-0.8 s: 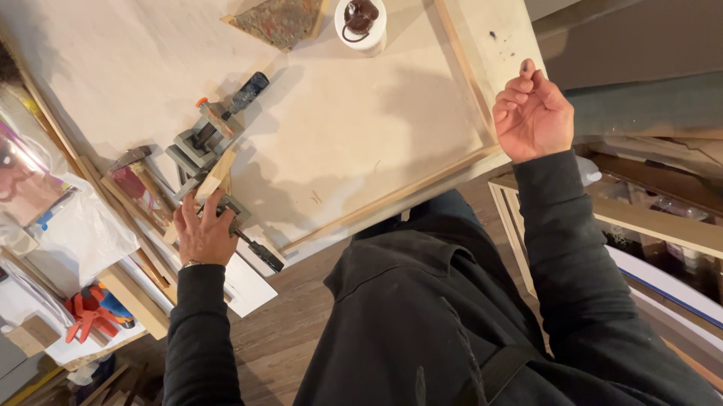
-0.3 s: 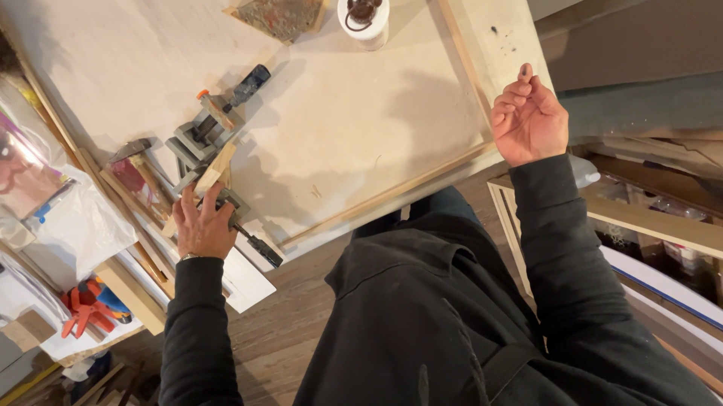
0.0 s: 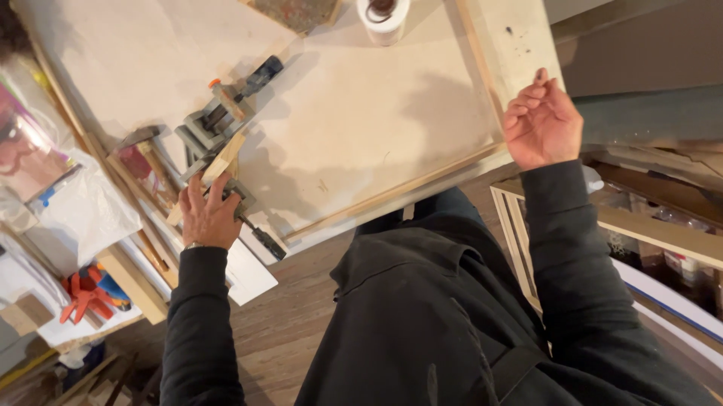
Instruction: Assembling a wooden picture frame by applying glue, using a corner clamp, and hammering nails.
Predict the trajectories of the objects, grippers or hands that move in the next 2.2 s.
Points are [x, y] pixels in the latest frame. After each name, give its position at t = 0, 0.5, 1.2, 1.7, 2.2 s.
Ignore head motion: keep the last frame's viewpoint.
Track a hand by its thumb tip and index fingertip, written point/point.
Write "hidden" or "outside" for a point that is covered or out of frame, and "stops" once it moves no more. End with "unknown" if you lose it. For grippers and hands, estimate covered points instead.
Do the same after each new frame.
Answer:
gray metal corner clamp with wood piece: [219, 151] [219, 151] [223, 157] [215, 162] [138, 243]
left hand: [231, 216]/[236, 204] [233, 210]/[238, 201] [229, 209]/[237, 202] [223, 214]/[226, 206] [145, 319]/[141, 273]
right hand: [550, 79]/[544, 76] [566, 89]/[554, 104] [542, 103]/[522, 135] [492, 132]/[482, 164] [397, 187]/[394, 211]

